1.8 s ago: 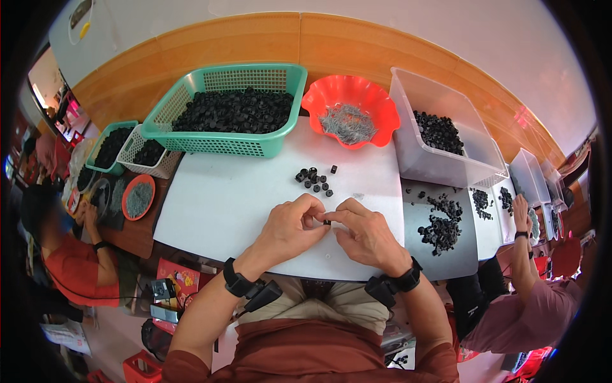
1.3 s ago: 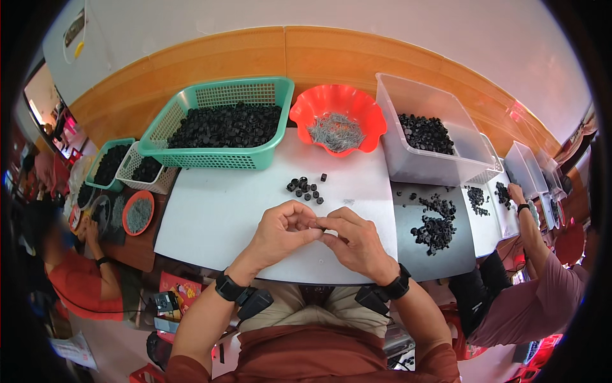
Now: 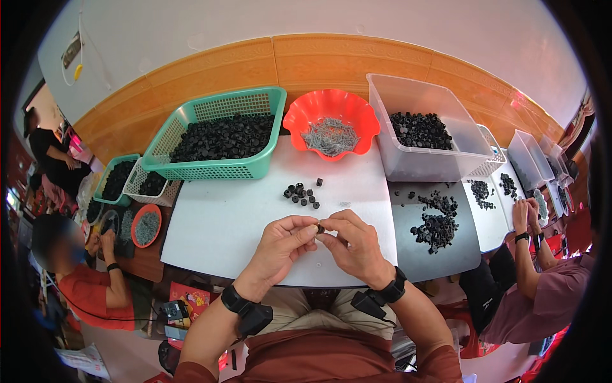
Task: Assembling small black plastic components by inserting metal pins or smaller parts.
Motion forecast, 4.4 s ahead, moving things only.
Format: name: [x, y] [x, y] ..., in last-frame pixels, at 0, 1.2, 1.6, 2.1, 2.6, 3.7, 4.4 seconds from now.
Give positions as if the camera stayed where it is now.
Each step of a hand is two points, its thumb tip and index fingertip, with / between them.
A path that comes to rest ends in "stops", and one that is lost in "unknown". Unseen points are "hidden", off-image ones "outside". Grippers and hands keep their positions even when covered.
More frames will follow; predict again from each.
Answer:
black plastic cap: [319, 182] [319, 180] [320, 181] [321, 210] [315, 214] [321, 222] [323, 225]
small black plastic insert: [320, 229] [350, 209] [351, 210] [350, 211] [346, 214] [329, 224] [329, 226]
left hand: [310, 228]/[316, 221] [318, 184]/[318, 175] [322, 188]/[321, 177] [323, 218]/[323, 203] [306, 212]/[314, 205] [309, 221]/[319, 212] [314, 224]/[322, 217]
right hand: [321, 236]/[321, 223] [343, 216]/[349, 208] [346, 216]/[351, 208] [345, 219]/[350, 210] [340, 220]/[346, 211] [326, 232]/[329, 219] [327, 233]/[329, 221]

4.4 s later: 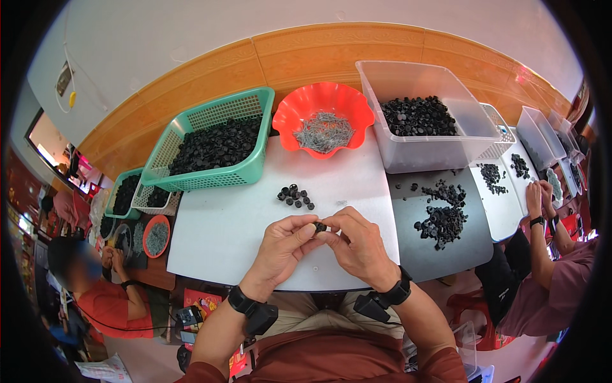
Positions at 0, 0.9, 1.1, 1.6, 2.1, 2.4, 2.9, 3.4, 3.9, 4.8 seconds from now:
left hand: [308, 227]/[317, 218] [310, 229]/[319, 223] [310, 228]/[319, 223] [313, 230]/[321, 224] [317, 235]/[325, 229] [314, 232]/[320, 227] [317, 233]/[315, 225] [316, 232]/[315, 227] [307, 228]/[302, 220] [307, 212]/[306, 202]
right hand: [322, 235]/[323, 222] [325, 236]/[324, 223] [325, 237]/[323, 224] [326, 237]/[323, 225] [322, 243]/[329, 234] [317, 243]/[323, 229] [321, 242]/[321, 229] [319, 243]/[320, 228] [327, 235]/[336, 209] [348, 213]/[349, 207]

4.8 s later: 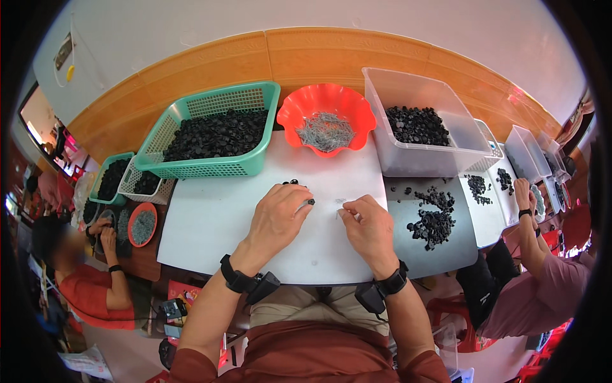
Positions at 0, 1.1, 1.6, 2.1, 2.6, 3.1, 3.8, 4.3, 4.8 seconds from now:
thin metal pin: [338, 214] [335, 214] [328, 219] [327, 222] hidden hidden hidden hidden hidden
left hand: [308, 208]/[307, 198] [311, 222]/[312, 216] [323, 231]/[318, 214] [328, 234]/[319, 216] [323, 234]/[316, 217] [319, 233]/[315, 220] [321, 219]/[325, 213] stops
right hand: [346, 211]/[347, 205] [337, 216]/[341, 213] [331, 223]/[332, 217] [332, 223]/[334, 219] [329, 229]/[326, 223] [324, 240]/[318, 223] [329, 228]/[329, 213] [331, 225]/[332, 210] [332, 223]/[337, 211]

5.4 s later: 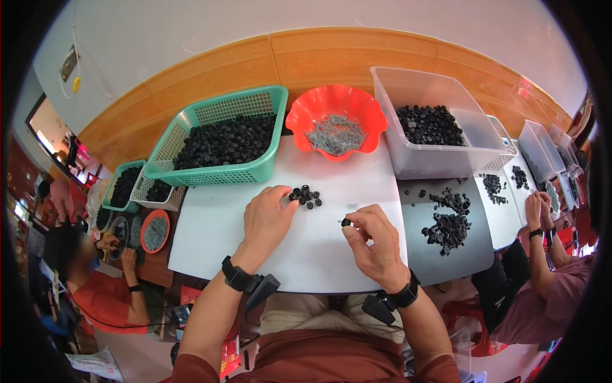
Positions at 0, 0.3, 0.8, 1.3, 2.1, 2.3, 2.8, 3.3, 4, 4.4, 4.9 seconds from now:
black plastic cap: [292, 196] [291, 199] [296, 203] [300, 214] [308, 222] [312, 224] [321, 228] [326, 230] stops
small black plastic insert: [346, 222] [346, 222] [346, 222] [347, 222] [344, 224] [343, 225] [338, 229] stops
left hand: [293, 204]/[288, 192] [293, 206]/[292, 195] [296, 212]/[295, 200] [300, 221]/[302, 210] [300, 225]/[306, 214] [301, 225]/[310, 215] [308, 226]/[320, 218] [314, 229]/[325, 220] stops
right hand: [344, 230]/[350, 217] [344, 230]/[350, 218] [345, 229]/[350, 217] [344, 229]/[350, 217] [343, 230]/[349, 219] [342, 233]/[347, 221] [337, 236]/[340, 224] [334, 239]/[336, 226] stops

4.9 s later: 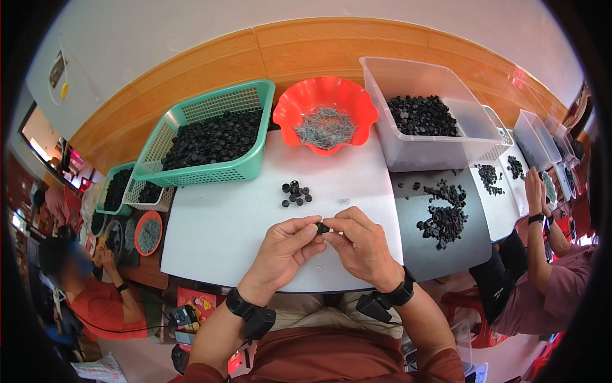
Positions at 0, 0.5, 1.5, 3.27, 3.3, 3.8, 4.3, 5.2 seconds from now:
left hand: [309, 228]/[319, 219] [311, 230]/[318, 221] [313, 231]/[320, 222] [319, 235]/[326, 226] [319, 236]/[326, 227] [317, 235]/[323, 225] [325, 241]/[322, 228] [241, 159]/[234, 147]

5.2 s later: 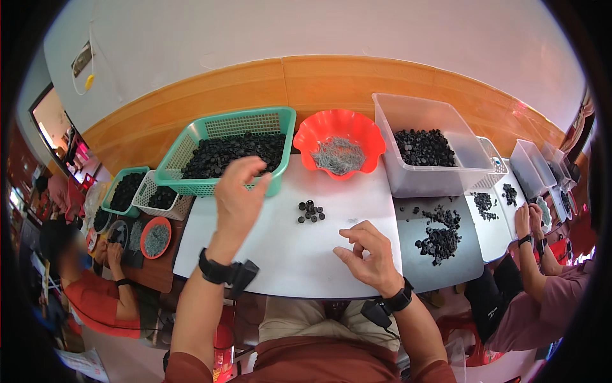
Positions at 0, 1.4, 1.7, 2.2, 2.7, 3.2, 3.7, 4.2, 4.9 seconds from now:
thin metal pin: hidden [354, 221] [354, 220] [358, 225] [357, 228] [351, 235] [348, 241] stops
left hand: [267, 176]/[262, 165] [326, 249]/[327, 243] [326, 254]/[327, 248] [330, 254]/[330, 249] [333, 250]/[332, 246] [342, 244]/[342, 233] [343, 244]/[339, 238] stops
right hand: [336, 252]/[341, 234] [367, 227]/[366, 218] [362, 224]/[360, 219] [365, 227]/[365, 223] [363, 231]/[363, 221] [356, 237]/[359, 230] [352, 242]/[353, 235] [351, 240]/[351, 239] [353, 243]/[352, 241]

